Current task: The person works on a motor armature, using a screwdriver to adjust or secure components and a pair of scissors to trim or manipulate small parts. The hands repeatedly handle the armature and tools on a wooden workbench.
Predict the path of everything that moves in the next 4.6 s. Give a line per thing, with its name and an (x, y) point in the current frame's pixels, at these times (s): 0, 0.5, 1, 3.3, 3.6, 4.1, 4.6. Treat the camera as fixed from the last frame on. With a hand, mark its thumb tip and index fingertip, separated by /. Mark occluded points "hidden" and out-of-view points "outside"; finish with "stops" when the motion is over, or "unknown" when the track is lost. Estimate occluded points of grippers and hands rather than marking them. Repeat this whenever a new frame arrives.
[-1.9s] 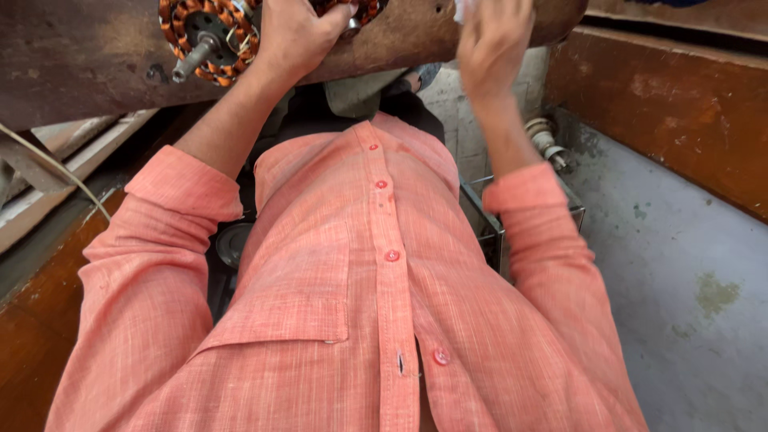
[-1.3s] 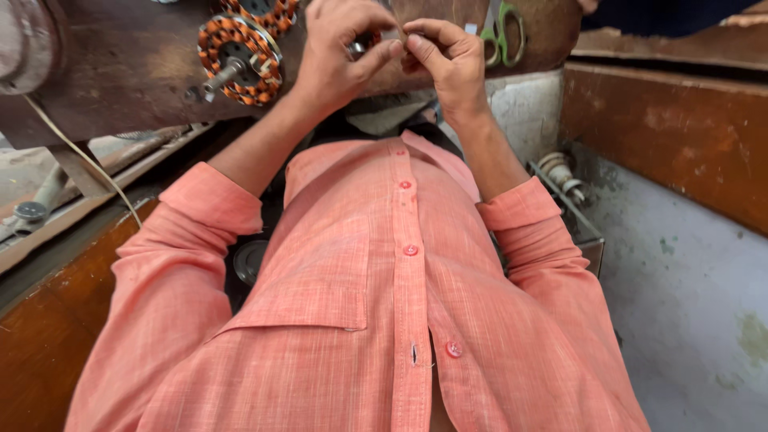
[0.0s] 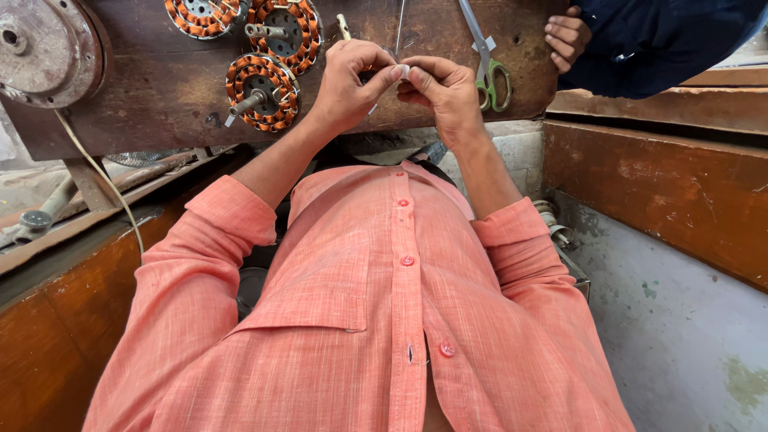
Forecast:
dark motor armature with copper windings: (374, 74) (374, 74) (371, 74) (368, 89) (369, 86) (371, 85) (380, 101)
left hand: (400, 72)/(390, 74) (400, 70)/(394, 68) (372, 79)/(368, 49) unknown
right hand: (415, 69)/(406, 63) (406, 71)/(402, 54) (394, 81)/(394, 73) (380, 81)/(378, 78) (381, 83)/(378, 77) (386, 78)/(387, 71) (392, 111)/(400, 83)

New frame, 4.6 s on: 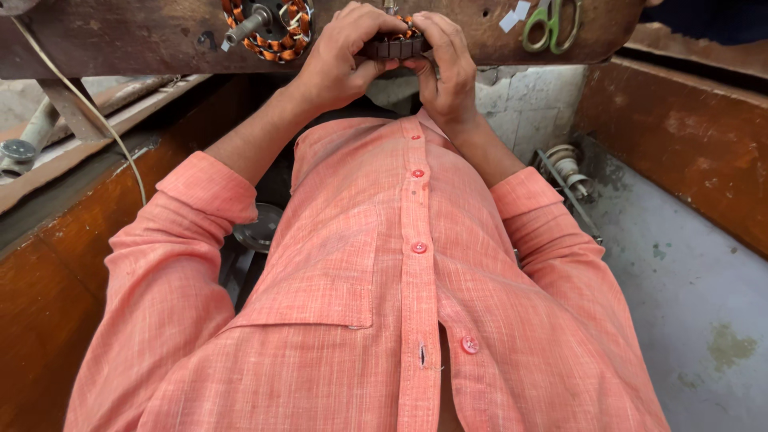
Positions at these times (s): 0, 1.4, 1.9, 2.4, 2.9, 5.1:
dark motor armature with copper windings: (394, 42) (408, 52) (415, 51) (424, 43) (432, 33) (387, 16)
left hand: (388, 60)/(399, 30) (396, 89)/(400, 44) (392, 81)/(397, 47) (387, 68)/(390, 35) (400, 56)/(401, 22) (389, 5)/outside
right hand: (407, 55)/(421, 18) (422, 64)/(420, 38) (426, 57)/(425, 51) (423, 52)/(425, 30) (420, 48)/(431, 24) unknown

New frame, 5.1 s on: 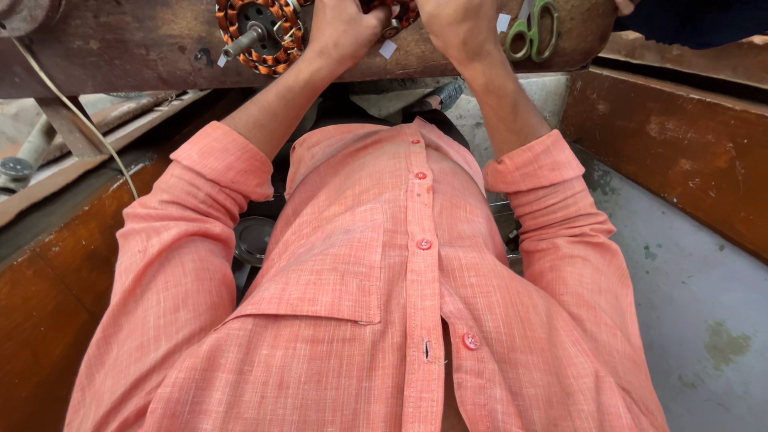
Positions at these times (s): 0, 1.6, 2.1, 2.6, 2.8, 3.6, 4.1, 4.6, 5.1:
dark motor armature with copper windings: (394, 12) (392, 1) outside stops
green-handled scissors: (532, 20) (532, 20) (532, 20) (532, 20) (532, 20) (485, 5) (416, 19) outside outside
small white insulation paper piece: (388, 49) (393, 75) (424, 2) (437, 2) (444, 0) outside outside outside outside
left hand: (392, 8)/outside (390, 5)/outside (418, 1)/outside (436, 13)/(432, 3) (439, 9)/(436, 2) outside outside outside outside

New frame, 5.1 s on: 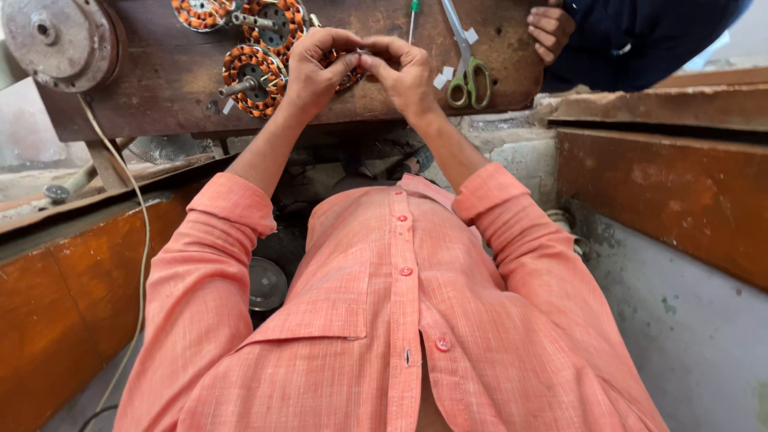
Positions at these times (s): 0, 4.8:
dark motor armature with copper windings: (343, 70) (374, 71)
left hand: (358, 53)/(356, 36) (373, 76)/(375, 73)

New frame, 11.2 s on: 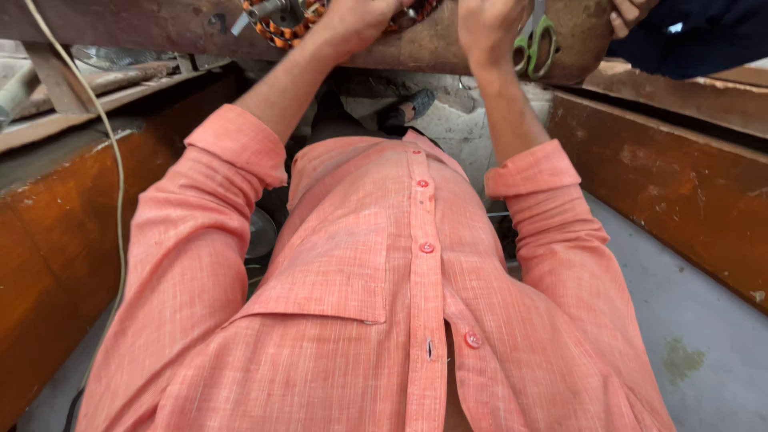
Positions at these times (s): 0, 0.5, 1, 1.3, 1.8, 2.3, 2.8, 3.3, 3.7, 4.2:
dark motor armature with copper windings: hidden hidden outside (421, 0) (441, 11) stops
green-handled scissors: (538, 32) (538, 32) (538, 32) (538, 32) (538, 32) (540, 11) (471, 37) (475, 33) (550, 12) (553, 24)
small white insulation paper piece: hidden hidden hidden (479, 54) outside outside outside outside outside outside

